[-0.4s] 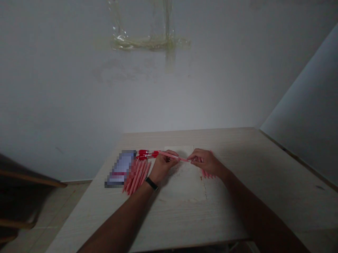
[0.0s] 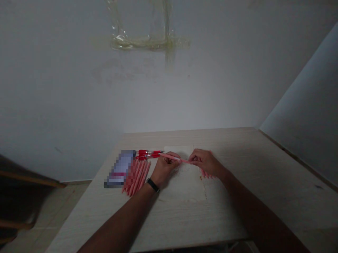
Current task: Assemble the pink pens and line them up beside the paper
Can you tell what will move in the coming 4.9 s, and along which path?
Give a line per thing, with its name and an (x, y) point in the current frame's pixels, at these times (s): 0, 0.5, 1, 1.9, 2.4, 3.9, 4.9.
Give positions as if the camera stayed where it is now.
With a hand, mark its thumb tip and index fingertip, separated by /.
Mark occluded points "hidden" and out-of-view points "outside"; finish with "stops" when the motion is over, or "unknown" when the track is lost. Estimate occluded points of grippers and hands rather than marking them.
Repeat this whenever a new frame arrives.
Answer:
pink pen: (177, 159) (177, 159) (177, 158) (179, 160) (190, 155) (196, 152) (178, 155)
left hand: (182, 162)/(180, 160) (182, 162)/(180, 160) (181, 161)/(179, 159) (182, 162)/(180, 158) (183, 162)/(180, 163) (183, 181)/(184, 165) (174, 152)/(175, 152)
right hand: (190, 162)/(190, 163) (189, 163)/(189, 164) (190, 163)/(188, 162) (188, 165)/(188, 164) (196, 151)/(195, 151) (197, 150)/(197, 150) unknown

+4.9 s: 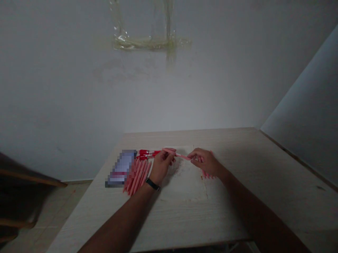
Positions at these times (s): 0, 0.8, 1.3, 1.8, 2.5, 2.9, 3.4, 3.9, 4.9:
pink pen: (178, 155) (180, 157) (179, 157) (183, 163) (187, 171) (190, 172) (220, 163) stops
left hand: (175, 152)/(175, 152) (178, 154)/(178, 154) (177, 154)/(178, 153) (183, 161)/(182, 155) (187, 169)/(185, 157) (188, 168)/(187, 157) (182, 169)/(186, 164) (183, 170)/(185, 167) (184, 171)/(185, 168)

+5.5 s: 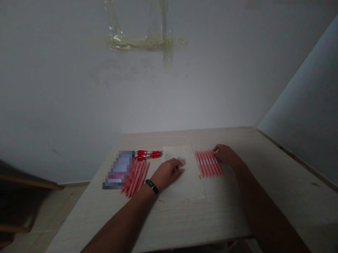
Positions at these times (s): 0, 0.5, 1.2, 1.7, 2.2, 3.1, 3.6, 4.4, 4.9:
pink pen: (144, 177) (144, 177) hidden hidden (165, 172) (177, 157) (181, 164) stops
left hand: (182, 171)/(183, 168) (179, 170)/(181, 167) (157, 164)/(156, 160) (156, 163)/(156, 163) (172, 160)/(174, 157) (170, 154)/(166, 153) (180, 166)/(180, 164) (180, 164)/(180, 163) (180, 163)/(181, 163)
right hand: (215, 154)/(214, 153) (214, 151)/(214, 152) (201, 152)/(202, 155) (199, 154)/(201, 157) (194, 158)/(195, 161) (189, 163)/(189, 164) stops

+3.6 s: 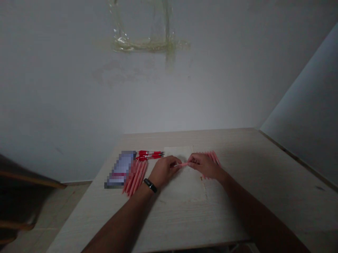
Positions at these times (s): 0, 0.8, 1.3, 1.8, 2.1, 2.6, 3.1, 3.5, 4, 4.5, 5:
pink pen: (182, 165) (183, 163) (182, 164) (183, 164) (182, 165) (176, 163) (173, 160) (174, 163) (176, 166) (179, 169) (177, 169)
white pen refill: hidden hidden hidden hidden hidden (183, 163) (187, 156) (187, 156) (183, 161) (186, 166) (184, 166)
short pink pen section: hidden hidden hidden hidden hidden (189, 165) (194, 160) (194, 160) (192, 164) (191, 164) (189, 162)
left hand: (181, 167)/(181, 165) (181, 164)/(181, 164) (181, 164)/(182, 164) (181, 165)/(182, 164) (181, 166)/(182, 164) (177, 165)/(180, 164) (176, 161)/(175, 159) (177, 166)/(176, 165) (178, 164)/(180, 160) (180, 170)/(184, 168) (179, 169)/(182, 169)
right hand: (188, 164)/(190, 166) (189, 161)/(191, 166) (189, 163)/(191, 166) (189, 165)/(189, 164) (189, 167)/(186, 165) (193, 168)/(184, 165) (197, 163)/(191, 159) (196, 164)/(190, 160) (196, 167)/(189, 165) (192, 166)/(188, 166) (193, 164)/(186, 163)

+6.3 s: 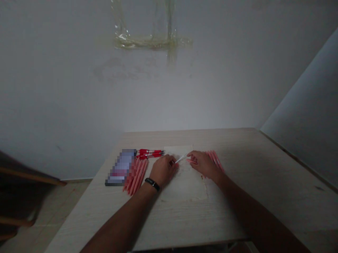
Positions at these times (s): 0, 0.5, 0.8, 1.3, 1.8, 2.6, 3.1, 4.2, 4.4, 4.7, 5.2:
white pen refill: (181, 159) (181, 159) (182, 159) (184, 160) (184, 163) (185, 163) (183, 159) (185, 166) (185, 167) (185, 170) (186, 171)
left hand: (176, 164)/(176, 165) (176, 164)/(176, 164) (176, 164)/(176, 164) (176, 165)/(178, 165) (176, 166)/(179, 165) (176, 166)/(180, 167) (177, 165)/(178, 164) (178, 168)/(182, 169) (179, 169)/(183, 169) (177, 165)/(178, 162) (178, 165)/(176, 164)
right hand: (193, 163)/(188, 157) (193, 162)/(188, 156) (194, 162)/(188, 156) (192, 160)/(191, 157) (192, 162)/(192, 162) (194, 161)/(195, 162) (196, 163)/(196, 164) (190, 166)/(190, 165) (190, 167)/(190, 166) (196, 169)/(195, 170) (197, 170)/(195, 170)

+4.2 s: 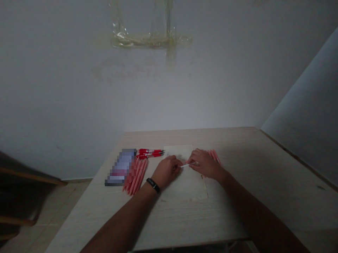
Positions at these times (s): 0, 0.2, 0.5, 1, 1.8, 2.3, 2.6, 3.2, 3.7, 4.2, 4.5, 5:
pink pen: hidden hidden hidden (175, 162) (180, 165) (181, 163) (181, 164) (180, 163) (180, 162) (180, 163) (181, 165) (181, 165)
left hand: (178, 168)/(182, 169) (179, 168)/(183, 169) (177, 164)/(178, 162) (178, 165)/(176, 163) (181, 167)/(180, 165) (182, 165)/(181, 165) (182, 165)/(183, 164) (181, 164)/(183, 164) (182, 163)/(182, 162) (180, 165)/(181, 164) stops
right hand: (190, 165)/(190, 165) (191, 167)/(190, 166) (196, 169)/(195, 170) (197, 170)/(195, 170) (190, 166)/(189, 164) (191, 158)/(191, 158) (187, 161)/(188, 160) (184, 166)/(186, 165) (186, 165)/(187, 163) (187, 162)/(190, 163) stops

